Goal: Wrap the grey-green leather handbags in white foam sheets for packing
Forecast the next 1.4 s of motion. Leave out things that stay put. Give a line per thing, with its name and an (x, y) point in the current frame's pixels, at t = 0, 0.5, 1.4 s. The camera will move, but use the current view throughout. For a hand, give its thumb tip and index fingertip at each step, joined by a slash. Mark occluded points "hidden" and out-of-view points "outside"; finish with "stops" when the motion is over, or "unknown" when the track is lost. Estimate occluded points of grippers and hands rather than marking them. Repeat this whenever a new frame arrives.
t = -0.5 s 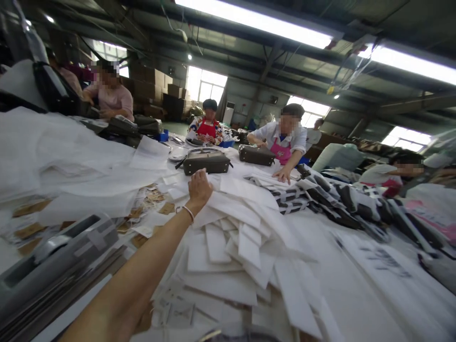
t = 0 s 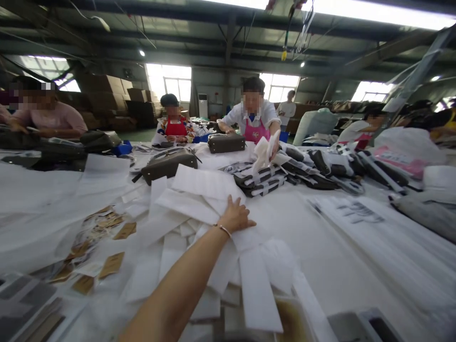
bunch of white foam sheets: (210, 204) (198, 200) (196, 201)
left hand: (256, 223)/(248, 217) (236, 190)/(236, 187) (209, 201)/(207, 191)

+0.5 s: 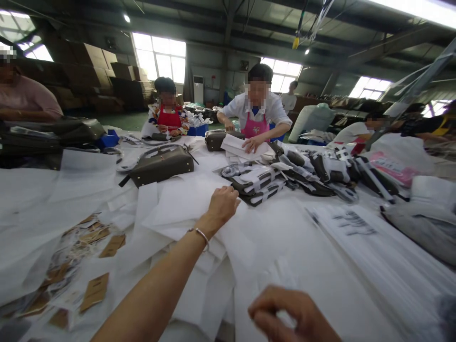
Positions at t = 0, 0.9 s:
left hand: (238, 203)/(237, 197) (207, 210)/(205, 197)

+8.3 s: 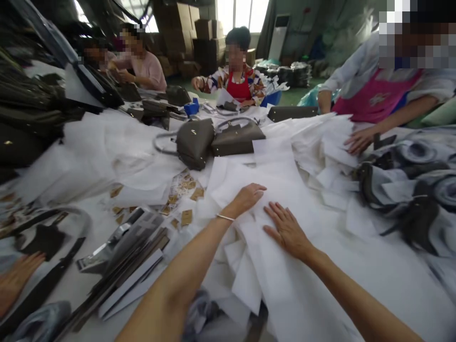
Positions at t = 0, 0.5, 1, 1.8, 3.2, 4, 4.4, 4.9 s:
coiled wrapped shoulder strap: (44, 323) (44, 323) (72, 335) outside (220, 256) (241, 330) outside (238, 311)
bunch of white foam sheets: (267, 209) (267, 217) (276, 195) stops
left hand: (259, 194)/(265, 192) (163, 252)/(170, 244) outside outside (224, 279)/(221, 266) outside (223, 317)/(228, 305) (233, 300)/(240, 296)
right hand: (265, 229)/(264, 211) (268, 225)/(269, 210) outside/(316, 309) outside/(290, 337) (308, 317)/(297, 284) outside/(260, 326) outside (240, 321)/(242, 297)

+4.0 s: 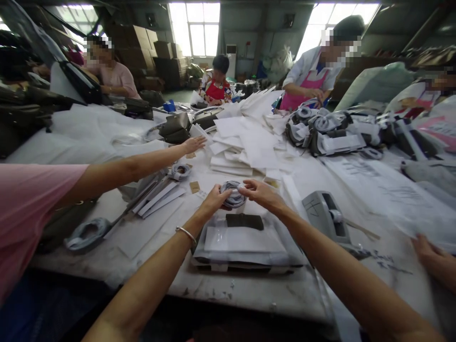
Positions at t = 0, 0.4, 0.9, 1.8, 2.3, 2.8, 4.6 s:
coiled wrapped shoulder strap: (232, 195) (247, 207) (231, 203) (230, 197) (231, 196) (228, 197) (235, 200)
left hand: (234, 189)/(230, 192) (221, 190)/(223, 185) (226, 190)/(230, 191) (225, 190)/(226, 186) (226, 190)/(226, 186) (227, 190)/(227, 186) (230, 192)/(233, 188)
right hand: (241, 190)/(241, 185) (247, 201)/(245, 194) (232, 197)/(231, 189) (246, 207)/(243, 210) (245, 201)/(242, 203) (236, 197)/(233, 197) (228, 189)/(236, 193)

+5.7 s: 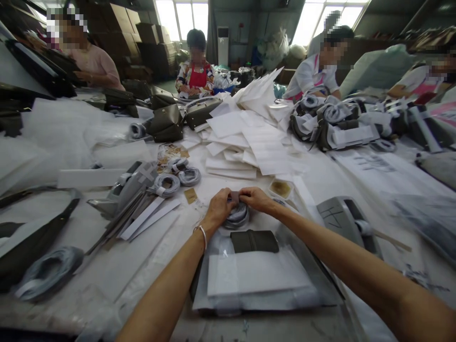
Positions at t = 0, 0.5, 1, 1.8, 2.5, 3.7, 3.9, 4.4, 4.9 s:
coiled wrapped shoulder strap: (236, 215) (237, 214) (239, 217) (246, 225) (244, 230) stops
left hand: (233, 202)/(232, 198) (235, 202)/(235, 200) (242, 204)/(238, 208) (249, 221)/(246, 227) (247, 234)/(242, 235) (254, 242)/(239, 231) (254, 242)/(240, 231) (251, 243)/(238, 231) (247, 238)/(238, 230)
right hand: (240, 200)/(235, 200) (243, 202)/(236, 204) (244, 208)/(239, 211) (248, 225)/(255, 225) (246, 235)/(246, 229) (403, 265)/(391, 265) (414, 271)/(401, 268) (431, 319)/(442, 324) (244, 247)/(248, 225)

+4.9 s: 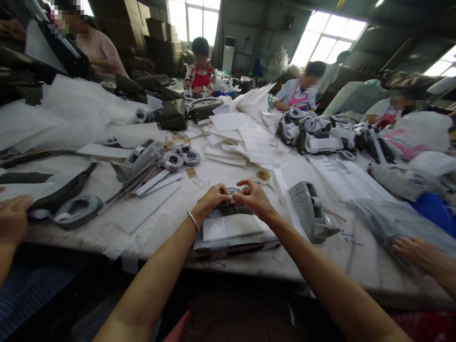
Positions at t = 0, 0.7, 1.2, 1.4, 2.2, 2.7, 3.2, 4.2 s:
foam-wrapped grey-green handbag: (234, 226) (234, 226) (234, 226) (234, 226) (237, 225) (272, 204) (314, 155) (309, 164)
coiled wrapped shoulder strap: (234, 194) (231, 196) (224, 183) (222, 187) (226, 194) (251, 164) (293, 142) (292, 144)
left hand: (234, 199)/(227, 194) (232, 199)/(227, 195) (222, 177)/(218, 172) (211, 178)/(207, 173) (222, 189)/(219, 186) (246, 158)/(243, 154) (291, 146)/(295, 140) (237, 212)/(242, 207)
right hand: (231, 196)/(236, 186) (233, 198)/(233, 195) (230, 172)/(230, 166) (239, 169)/(240, 168) (265, 225)/(254, 238) (296, 207)/(290, 209) (316, 159)/(312, 161) (283, 229)/(282, 216)

